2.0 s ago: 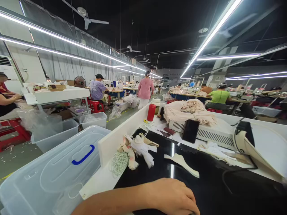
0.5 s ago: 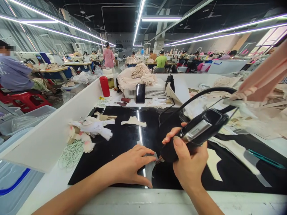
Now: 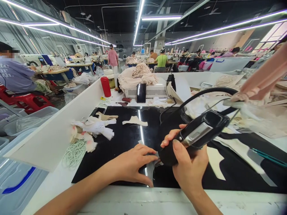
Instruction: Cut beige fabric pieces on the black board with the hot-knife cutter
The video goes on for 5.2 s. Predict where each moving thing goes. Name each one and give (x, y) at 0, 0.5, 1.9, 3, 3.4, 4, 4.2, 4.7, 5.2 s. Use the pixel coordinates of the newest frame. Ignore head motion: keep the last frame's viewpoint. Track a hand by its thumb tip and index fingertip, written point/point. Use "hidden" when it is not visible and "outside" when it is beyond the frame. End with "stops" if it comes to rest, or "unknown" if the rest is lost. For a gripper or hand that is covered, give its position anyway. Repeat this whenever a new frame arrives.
black hot-knife cutter: (196, 134) (198, 141) (200, 142) (224, 130) (201, 130) (206, 138) (210, 141) (211, 142) (214, 140)
sheer beige fabric piece: (151, 167) (151, 167) (156, 160) (164, 165) (157, 168) (158, 167) (159, 167) (160, 167) (163, 164)
left hand: (154, 189)/(161, 161) (154, 190)/(160, 162) (148, 171)/(155, 155) (154, 170)/(162, 167) (154, 178)/(164, 168) (154, 182)/(164, 167) (154, 182)/(164, 167) (154, 183)/(165, 167) (155, 183)/(167, 176)
right hand: (171, 139)/(181, 130) (172, 145)/(181, 134) (178, 145)/(188, 141) (198, 131)/(209, 124) (179, 132)/(188, 125) (181, 140)/(191, 131) (183, 143)/(194, 133) (184, 143)/(195, 134) (188, 141)/(198, 132)

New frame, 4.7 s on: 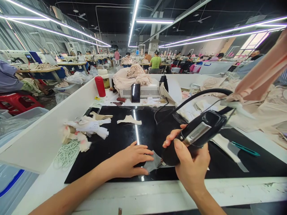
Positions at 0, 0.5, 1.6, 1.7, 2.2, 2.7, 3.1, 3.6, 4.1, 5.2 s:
black hot-knife cutter: (195, 135) (198, 133) (189, 139) (188, 139) (185, 142) (213, 134) (212, 134) (220, 135) (228, 134) (206, 121)
sheer beige fabric piece: (153, 162) (155, 159) (152, 163) (152, 163) (149, 168) (160, 160) (160, 160) (160, 160) (163, 160) (152, 158)
left hand: (147, 178)/(157, 162) (148, 178)/(159, 170) (149, 182)/(157, 172) (149, 182)/(157, 172) (150, 185)/(157, 173) (157, 186)/(164, 171) (156, 185)/(163, 172) (155, 184)/(163, 172) (154, 184)/(163, 172) (143, 154)/(145, 149)
right hand: (173, 138)/(182, 129) (176, 135)/(185, 127) (167, 143)/(175, 133) (166, 143)/(174, 133) (165, 143)/(172, 133) (189, 135)/(197, 126) (187, 136)/(196, 129) (193, 135)/(204, 129) (201, 133)/(209, 130) (192, 133)/(209, 115)

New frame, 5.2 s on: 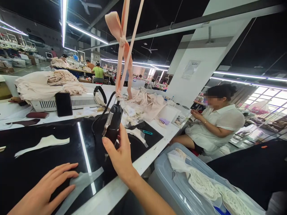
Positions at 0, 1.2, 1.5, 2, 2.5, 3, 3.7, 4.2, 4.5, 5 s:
sheer beige fabric piece: (83, 181) (64, 178) (58, 171) (46, 143) (49, 146) (49, 146) (47, 142) stops
left hand: (71, 184)/(76, 175) (62, 179)/(64, 170) (53, 172)/(55, 160) (40, 138)/(42, 131) (50, 143)/(48, 139) (45, 146)/(44, 139) (69, 161)/(77, 156) (116, 165)/(121, 159) (120, 162)/(122, 154) (121, 161)/(122, 154)
right hand: (104, 140)/(116, 121) (70, 182)/(69, 181) (64, 172)/(63, 176) (54, 138)/(53, 141) (56, 144)/(58, 145) (58, 142)/(56, 142) (93, 189)/(89, 196) (127, 151)/(125, 153) (128, 150)/(125, 153) (129, 145)/(130, 149)

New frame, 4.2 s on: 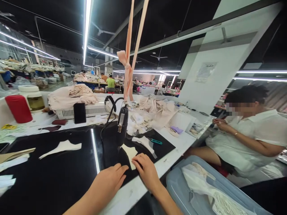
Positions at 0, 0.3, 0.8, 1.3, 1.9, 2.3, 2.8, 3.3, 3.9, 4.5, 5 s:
sheer beige fabric piece: (130, 153) (130, 153) (130, 153) (135, 154) (136, 153) (140, 146) (142, 134) (136, 141) (133, 154) (128, 166) (140, 156)
left hand: (121, 175)/(127, 169) (126, 172)/(129, 163) (127, 171)/(129, 163) (128, 171)/(130, 163) (127, 170)/(130, 163) (129, 174)/(131, 167) (129, 174)/(131, 166) (127, 171)/(129, 163) (125, 172)/(128, 168) (118, 170)/(121, 172) (123, 176)/(132, 175)
right hand: (133, 161)/(131, 163) (134, 160)/(132, 163) (136, 155)/(137, 159) (139, 151)/(139, 152) (142, 149)/(140, 149) (144, 145)/(142, 146) (148, 128)/(146, 129) (144, 133)/(140, 138) (137, 152)/(135, 157) (133, 154)/(132, 162) (147, 145)/(144, 151)

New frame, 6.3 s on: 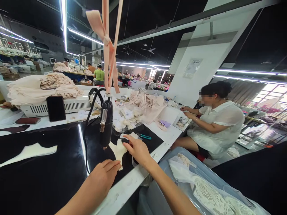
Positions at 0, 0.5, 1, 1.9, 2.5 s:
sheer beige fabric piece: (130, 149) (125, 186) (104, 206) outside (71, 206)
left hand: (111, 173)/(123, 167) (116, 170)/(123, 165) (107, 194)/(109, 196) (74, 201)/(75, 201) (67, 193)/(64, 195)
right hand: (124, 143)/(121, 139) (123, 169)/(118, 164) (108, 198)/(101, 189) (87, 206)/(90, 209) (96, 196)/(95, 203)

